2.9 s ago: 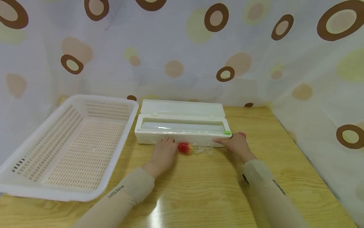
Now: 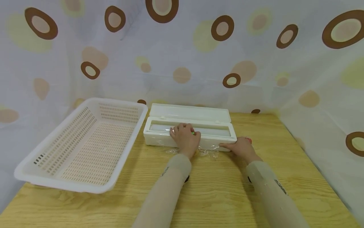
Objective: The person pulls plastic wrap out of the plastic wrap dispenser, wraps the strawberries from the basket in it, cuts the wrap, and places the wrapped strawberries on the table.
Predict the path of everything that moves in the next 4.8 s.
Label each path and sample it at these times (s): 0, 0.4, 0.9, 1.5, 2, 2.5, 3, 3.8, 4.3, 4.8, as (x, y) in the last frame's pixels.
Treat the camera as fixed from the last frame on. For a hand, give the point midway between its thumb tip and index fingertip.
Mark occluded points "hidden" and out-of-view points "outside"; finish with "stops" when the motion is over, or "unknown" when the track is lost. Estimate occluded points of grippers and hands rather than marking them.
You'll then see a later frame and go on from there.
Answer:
red and yellow strawberry: hidden (190, 151) (190, 151) (190, 151) (190, 151) (190, 151) (190, 151) (196, 155) (200, 158) (202, 153)
green slide cutter: (195, 133) (177, 132) (170, 132) (166, 132) (153, 131) (148, 130) stops
sheet of clear plastic wrap: (200, 149) (200, 149) (200, 149) (200, 149) (200, 149) (200, 149) (195, 152) (207, 162) (207, 159) (205, 154)
left hand: (198, 132) (181, 128) (167, 124) (162, 126) (156, 127) (152, 131) (154, 139) unknown
right hand: (229, 145) (229, 146) (229, 146) (229, 146) (229, 145) (228, 145) (226, 145) (232, 158) (221, 149) (209, 153)

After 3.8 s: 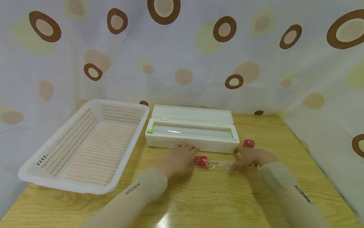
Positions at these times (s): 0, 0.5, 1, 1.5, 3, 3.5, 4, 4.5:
red and yellow strawberry: (198, 157) (202, 159) (204, 155) (200, 146) (198, 132) (204, 129) (206, 133) (203, 135)
sheet of clear plastic wrap: (209, 163) (209, 161) (207, 156) (207, 156) (200, 135) (204, 129) (206, 132) (203, 134)
right hand: (234, 160) (223, 151) (211, 154) (208, 147) (209, 134) (214, 123) (215, 121) (209, 126)

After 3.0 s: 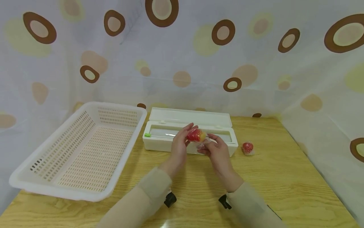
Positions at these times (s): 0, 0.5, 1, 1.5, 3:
red and yellow strawberry: (197, 136) (202, 132) (204, 136) (202, 138) (242, 147)
sheet of clear plastic wrap: (198, 139) (203, 134) (204, 136) (202, 138) (243, 146)
left hand: (195, 127) (201, 133) (204, 133) (203, 134) (186, 130)
right hand: (207, 137) (212, 126) (214, 125) (207, 130) (245, 139)

